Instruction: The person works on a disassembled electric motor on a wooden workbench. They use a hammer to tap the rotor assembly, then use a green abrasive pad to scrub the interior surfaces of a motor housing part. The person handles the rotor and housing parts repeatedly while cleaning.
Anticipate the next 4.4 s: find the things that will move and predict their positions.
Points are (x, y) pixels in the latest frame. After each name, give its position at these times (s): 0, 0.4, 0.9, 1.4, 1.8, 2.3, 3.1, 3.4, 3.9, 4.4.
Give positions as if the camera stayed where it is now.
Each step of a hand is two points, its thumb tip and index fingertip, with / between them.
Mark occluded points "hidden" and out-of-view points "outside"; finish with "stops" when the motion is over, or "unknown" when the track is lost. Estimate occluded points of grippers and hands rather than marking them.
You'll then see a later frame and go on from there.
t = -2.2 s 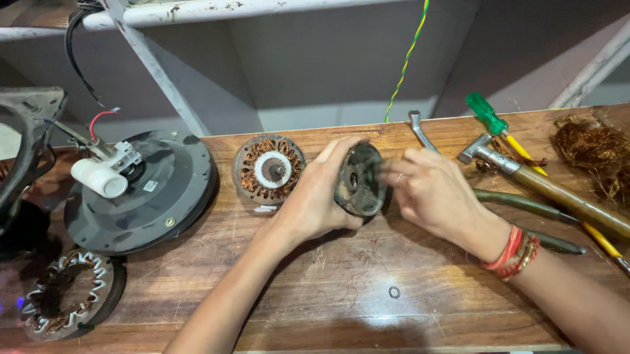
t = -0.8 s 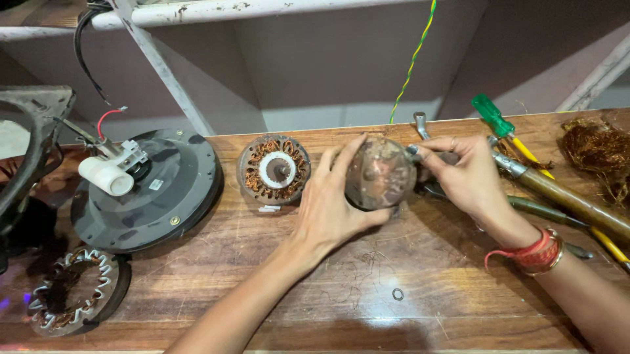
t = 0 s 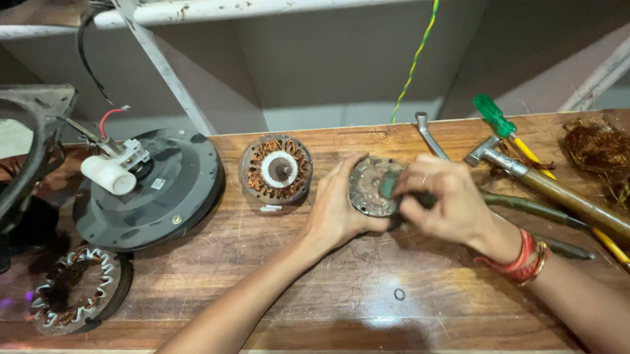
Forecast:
green abrasive pad: (392, 185) (387, 199) (393, 185) (391, 190) (404, 171) (378, 203) (389, 184) (380, 194) (401, 169) (389, 181)
right hand: (406, 193)/(400, 184) (406, 195)/(403, 191) (408, 190)/(403, 185) (405, 192)/(402, 189) (413, 180)/(407, 180) (402, 196)/(398, 193) (403, 188)/(399, 187) (403, 192)/(399, 190) (413, 178)/(407, 176) (411, 187)/(406, 184)

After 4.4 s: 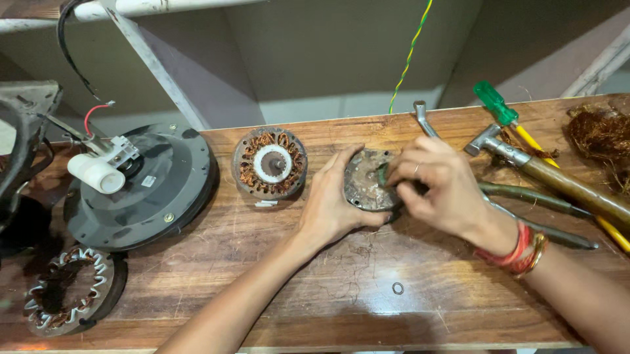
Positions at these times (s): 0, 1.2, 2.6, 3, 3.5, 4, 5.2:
green abrasive pad: (384, 175) (385, 177) (378, 198) (374, 206) (394, 171) (389, 202) (378, 188)
right hand: (407, 181)/(401, 178) (404, 180)/(396, 173) (399, 192)/(392, 189) (396, 198)/(390, 196) (406, 176)/(400, 175) (398, 193)/(388, 190) (403, 190)/(396, 183)

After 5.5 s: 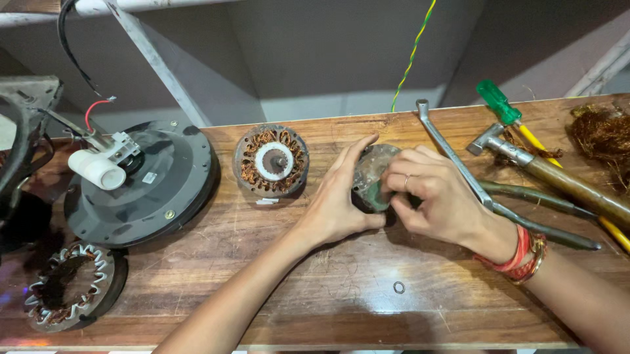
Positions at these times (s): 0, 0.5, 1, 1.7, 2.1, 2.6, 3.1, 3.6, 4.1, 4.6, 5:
green abrasive pad: (376, 196) (403, 163) (384, 189) (385, 192) (379, 196) (399, 170) (389, 185) (386, 186) (402, 165) (377, 197) (383, 193)
left hand: (382, 222)/(373, 133) (381, 220)/(375, 136) (383, 223)/(374, 137) (373, 221)/(376, 136) (358, 195)/(369, 128) (389, 216)/(364, 132) (393, 217)/(365, 131) (393, 214)/(364, 131) (390, 215)/(364, 132) (390, 215)/(365, 129) (379, 220)/(347, 119)
right hand: (407, 190)/(400, 186) (415, 175)/(409, 171) (409, 184)/(402, 179) (410, 190)/(403, 184) (410, 190)/(401, 185) (412, 181)/(406, 177) (410, 184)/(405, 176) (409, 188)/(403, 186) (415, 173)/(409, 169) (408, 189)/(403, 184) (409, 189)/(402, 185)

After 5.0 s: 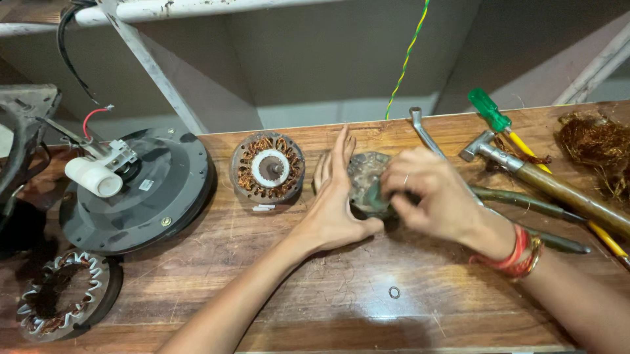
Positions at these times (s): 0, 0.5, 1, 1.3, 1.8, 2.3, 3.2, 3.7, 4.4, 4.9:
green abrasive pad: (377, 196) (400, 164) (378, 193) (390, 175) (375, 200) (393, 170) (369, 201) (388, 173) (379, 185) (397, 164)
left hand: (374, 223)/(341, 123) (385, 222)/(349, 127) (365, 218)/(354, 128) (367, 219)/(361, 131) (389, 235)/(356, 133) (383, 225)/(345, 140) (380, 220)/(358, 141) (382, 215)/(347, 131) (387, 219)/(344, 129) (384, 219)/(347, 130)
right hand: (403, 192)/(396, 188) (413, 174)/(405, 172) (402, 188)/(395, 184) (408, 179)/(400, 175) (403, 193)/(396, 189) (405, 182)/(397, 179) (399, 195)/(392, 190) (405, 180)/(398, 178) (399, 189)/(392, 185) (410, 172)/(404, 168)

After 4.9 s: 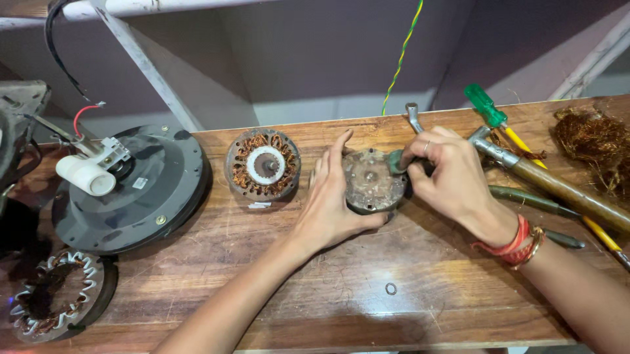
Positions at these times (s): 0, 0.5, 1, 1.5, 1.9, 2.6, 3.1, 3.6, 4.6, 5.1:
green abrasive pad: (397, 162) (372, 194) (379, 180) (390, 168) (372, 210) (380, 192) (392, 177) (389, 191) (399, 166) (376, 196)
left hand: (383, 218)/(346, 128) (380, 218)/(346, 126) (383, 223)/(351, 124) (383, 224)/(354, 123) (387, 227)/(356, 128) (388, 226)/(349, 128) (382, 226)/(350, 125) (382, 225)/(350, 124) (372, 218)/(359, 134) (378, 223)/(357, 123)
right hand: (410, 171)/(403, 167) (398, 191)/(390, 185) (400, 185)/(392, 181) (409, 176)/(402, 171) (395, 197)/(389, 197) (400, 191)/(391, 183) (402, 191)/(393, 187) (403, 192)/(393, 185) (411, 177)/(399, 172) (401, 191)/(392, 188)

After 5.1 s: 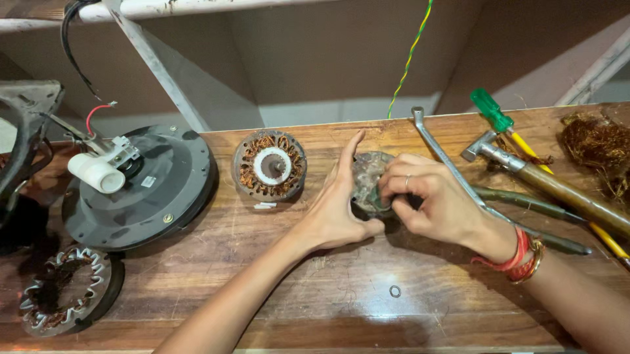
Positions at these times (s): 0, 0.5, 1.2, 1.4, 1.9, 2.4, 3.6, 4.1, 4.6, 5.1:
round metal motor housing cover: (372, 183) (373, 168) (378, 178) (380, 177) (377, 178) (378, 179) (374, 181) (378, 186) (375, 179) (375, 179)
green abrasive pad: (379, 198) (412, 137) (398, 149) (401, 147) (397, 147) (396, 139) (393, 134) (391, 141) (407, 149) (419, 168)
left hand: (381, 225)/(361, 125) (374, 174)/(359, 153) (357, 187)/(354, 151) (360, 188)/(357, 152) (356, 187)/(356, 159) (380, 199)/(372, 158) (362, 184)/(362, 157) (373, 194)/(373, 162) (359, 180)/(359, 157) (360, 180)/(359, 156)
right hand: (404, 193)/(395, 190) (431, 153)/(414, 144) (422, 164)/(405, 151) (426, 162)/(406, 151) (431, 167)/(408, 151) (411, 164)/(401, 146) (405, 165)/(398, 139) (410, 165)/(399, 147) (401, 161)/(401, 147) (402, 171)/(407, 165)

